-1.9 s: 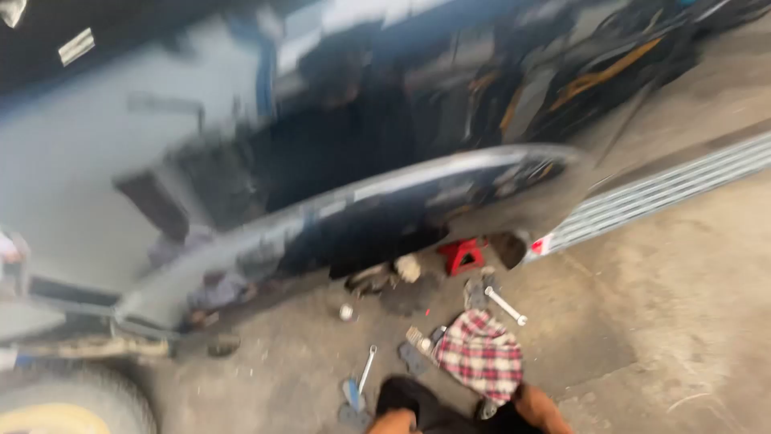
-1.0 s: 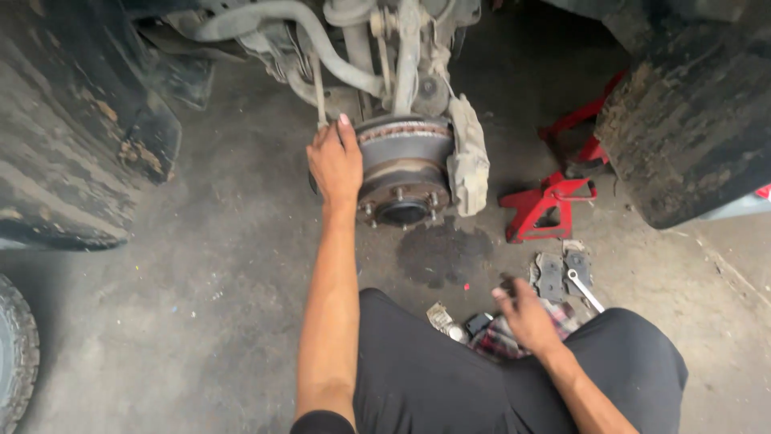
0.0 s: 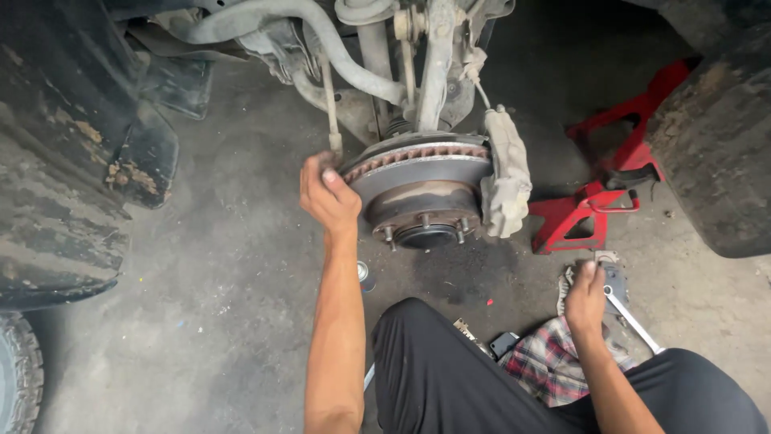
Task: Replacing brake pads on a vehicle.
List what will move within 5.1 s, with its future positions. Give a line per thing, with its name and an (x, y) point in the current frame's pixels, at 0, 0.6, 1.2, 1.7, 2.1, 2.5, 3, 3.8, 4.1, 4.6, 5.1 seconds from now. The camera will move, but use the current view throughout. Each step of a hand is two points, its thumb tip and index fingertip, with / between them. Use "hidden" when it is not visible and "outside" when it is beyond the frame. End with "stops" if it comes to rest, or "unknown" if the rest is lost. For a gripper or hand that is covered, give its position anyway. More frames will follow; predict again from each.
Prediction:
brake rotor and hub assembly: (422, 193) (500, 253) stops
red plaid rag: (554, 364) (554, 364) (590, 433) outside (640, 432) outside (564, 395) (607, 393) outside outside outside
metal shim with two white circles: (485, 371) (485, 371) (485, 371) (485, 371) (504, 383) (524, 379) (548, 403) outside (480, 417) (456, 420) (456, 420)
brake pad with dull blue face: (504, 345) (504, 345) (504, 345) (504, 345) (504, 345) (504, 345) (504, 345) (504, 345) (504, 345) (571, 371) (584, 388)
left hand: (328, 162)/(332, 155) (308, 173)/(302, 165) (404, 422)/(398, 412) (475, 377)/(437, 350) (495, 372)/(486, 346) (513, 379)/(510, 368) (549, 412)/(557, 407) outside (496, 388)/(488, 367) (542, 385)/(542, 346) (541, 377)/(566, 369)
right hand: (587, 255)/(584, 252) (523, 289)/(526, 276) (551, 409)/(531, 370) outside outside outside (552, 421)/(572, 377) (633, 415)/(645, 405) (659, 430)/(653, 423) outside/(656, 421) (573, 409)/(586, 383)

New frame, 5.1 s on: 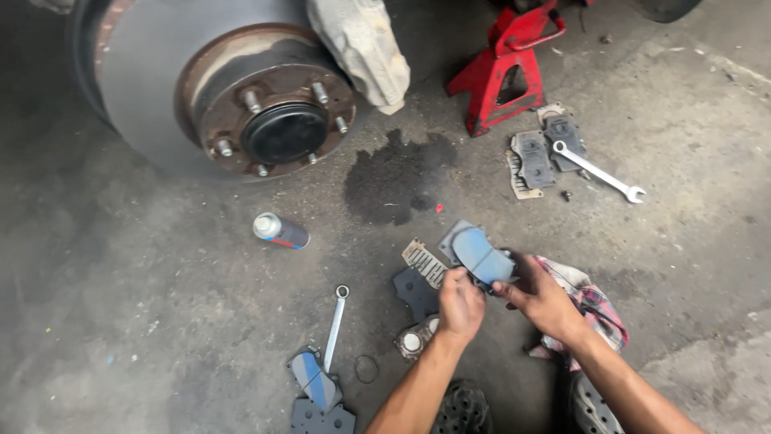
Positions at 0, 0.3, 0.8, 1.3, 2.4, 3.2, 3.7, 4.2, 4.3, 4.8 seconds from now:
brake pad with dull blue face: (479, 256) (475, 262) (492, 270) (494, 255) (460, 300) (474, 301) (468, 353) (455, 323) (467, 316) (472, 313)
brake pad with bright blue stripe: (314, 380) (314, 380) (314, 380) (314, 380) (314, 380) (314, 380) (314, 380) (314, 380) (314, 380) (296, 410)
dark gray brake pad: (322, 418) (322, 418) (322, 418) (322, 418) outside (288, 430) outside stops
left hand: (458, 267)/(481, 249) (447, 257)/(453, 251) (499, 310)/(516, 297) (494, 292)/(494, 270) outside (324, 429)/outside (458, 373)/(441, 326) (437, 338)/(441, 324) (451, 344)/(452, 326) outside
right hand: (496, 285)/(505, 256) (496, 288)/(511, 272) (501, 266)/(500, 250) (501, 277)/(497, 268) (456, 305)/(465, 300) (480, 294)/(477, 303) (453, 348)/(458, 338) (466, 321)/(462, 300) (462, 322)/(463, 301) (470, 310)/(484, 301)

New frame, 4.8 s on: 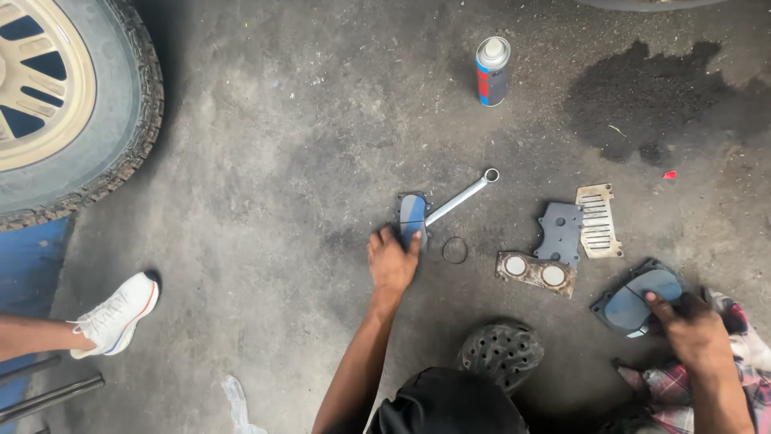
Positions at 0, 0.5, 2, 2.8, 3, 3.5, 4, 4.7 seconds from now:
brake pad with dull blue face: (638, 298) (657, 289) (640, 291) (658, 246) (630, 271) (643, 251) (629, 269) (609, 263)
brake pad with bright blue stripe: (413, 219) (476, 216) (580, 267) (611, 313) (595, 300) (603, 304) (593, 295) (584, 301)
left hand: (415, 235)/(383, 226) (480, 202)/(483, 211) (581, 226)/(627, 247) (632, 249)/(686, 272) (646, 250)/(698, 275) (627, 243)/(672, 257) (626, 241)/(657, 260) (622, 245)/(652, 260)
right hand: (649, 297)/(668, 303) (616, 301)/(665, 283) (679, 308)/(670, 285) (668, 241)/(752, 216) (676, 272)/(739, 252) (667, 242)/(717, 220) (658, 271)/(703, 248) (636, 274)/(674, 246)

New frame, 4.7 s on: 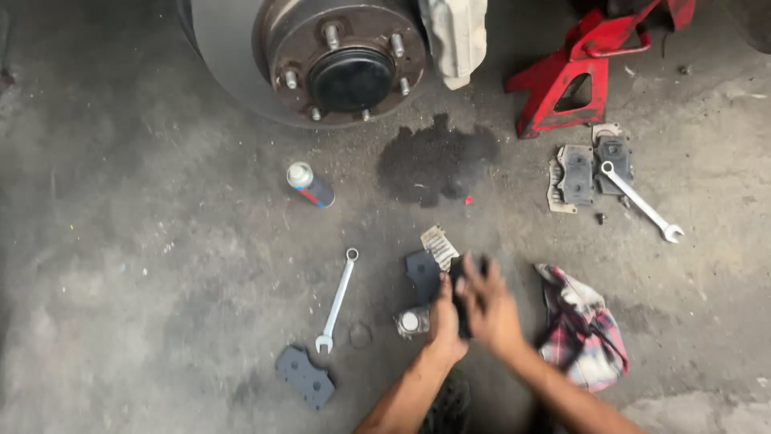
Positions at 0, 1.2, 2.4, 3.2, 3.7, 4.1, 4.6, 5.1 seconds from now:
red plaid rag: (582, 332) (582, 332) (537, 299) (624, 270) stops
brake pad with dull blue face: (461, 280) (467, 282) (477, 275) stops
brake pad with bright blue stripe: (461, 319) (455, 313) (531, 340) (485, 245) (537, 227) (525, 253) (574, 242) (560, 222)
red and white grease packet: hidden hidden outside outside outside (704, 167) (658, 191) (625, 192)
left hand: (444, 267)/(470, 265) (435, 281)/(469, 268) (532, 290)/(555, 294) (467, 241)/(466, 235) (521, 221)/(547, 198) (530, 242)/(530, 236) (576, 235)/(572, 240) (536, 208)/(552, 210)
right hand: (456, 285)/(460, 253) (465, 290)/(476, 254) (552, 281)/(564, 278) unknown

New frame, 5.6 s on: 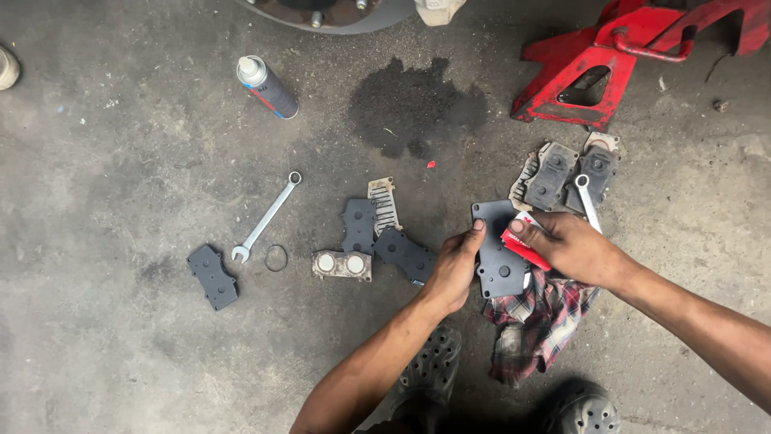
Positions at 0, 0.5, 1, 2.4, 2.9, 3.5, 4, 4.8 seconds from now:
red plaid rag: (536, 323) (536, 323) (536, 323) (536, 323) (536, 323) (536, 323) (536, 323) (544, 288)
brake pad with bright blue stripe: (499, 248) (499, 247) (460, 242) (481, 251) (477, 256) (468, 241) (478, 243) (363, 262)
red and white grease packet: (524, 240) (519, 241) hidden hidden hidden hidden (542, 248) (542, 248)
left hand: (478, 223)/(500, 231) (472, 224)/(498, 232) (426, 218)/(460, 218) (441, 218)/(481, 227) (432, 218)/(489, 233) (423, 212)/(474, 221) (417, 215)/(474, 225) (306, 252)/(354, 244)
right hand: (512, 232)/(518, 238) (513, 239)/(521, 224) (532, 252)/(553, 216) (501, 283)/(472, 239) (496, 280)/(472, 244) (504, 281)/(474, 247) (486, 306)/(461, 273) (538, 354)/(513, 318)

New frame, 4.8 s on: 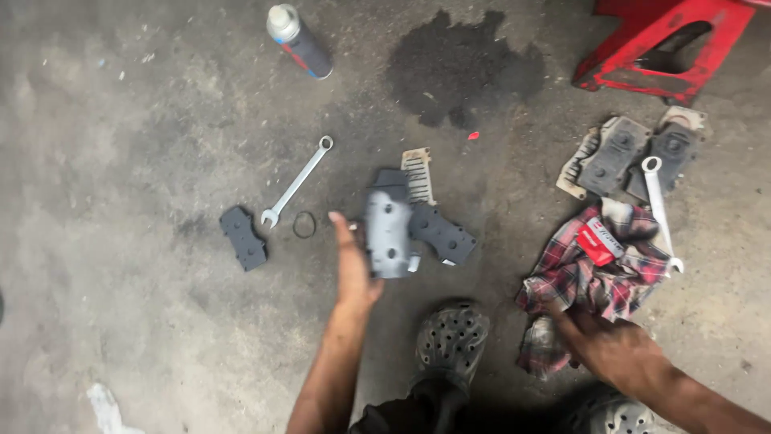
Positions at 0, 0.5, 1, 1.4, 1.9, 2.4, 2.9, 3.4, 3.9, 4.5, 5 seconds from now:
red plaid rag: (590, 277) (584, 265) (585, 272) (596, 271) (611, 261) (645, 237) (620, 250) (586, 269) stops
slotted metal shim: (418, 175) (418, 175) (418, 175) (418, 175) (438, 180) (583, 260) (556, 245) (492, 242) (394, 259) (421, 242) (429, 221)
brake pad with bright blue stripe: (390, 231) (326, 304) (335, 296) (355, 289) (355, 289) (355, 289) (355, 289) (355, 289) (341, 272) (401, 244) (421, 230)
left hand: (331, 217)/(383, 210) (285, 297)/(319, 290) (323, 267)/(306, 261) (420, 167)/(401, 145) (444, 172)/(418, 141) (572, 278)/(579, 274) (532, 277)/(531, 270) (466, 289)/(467, 272) (357, 289)/(316, 272) (370, 236)/(402, 221) (419, 241)/(416, 225)
right hand: (572, 345)/(548, 304) (562, 324)/(561, 309) (557, 326)/(559, 299) (580, 334)/(556, 299) (583, 323)/(550, 309) (620, 281)/(616, 260) (614, 262)/(603, 277) (493, 270)/(496, 250) (401, 254)/(405, 244) (427, 242)/(431, 232) (438, 238)/(455, 215)

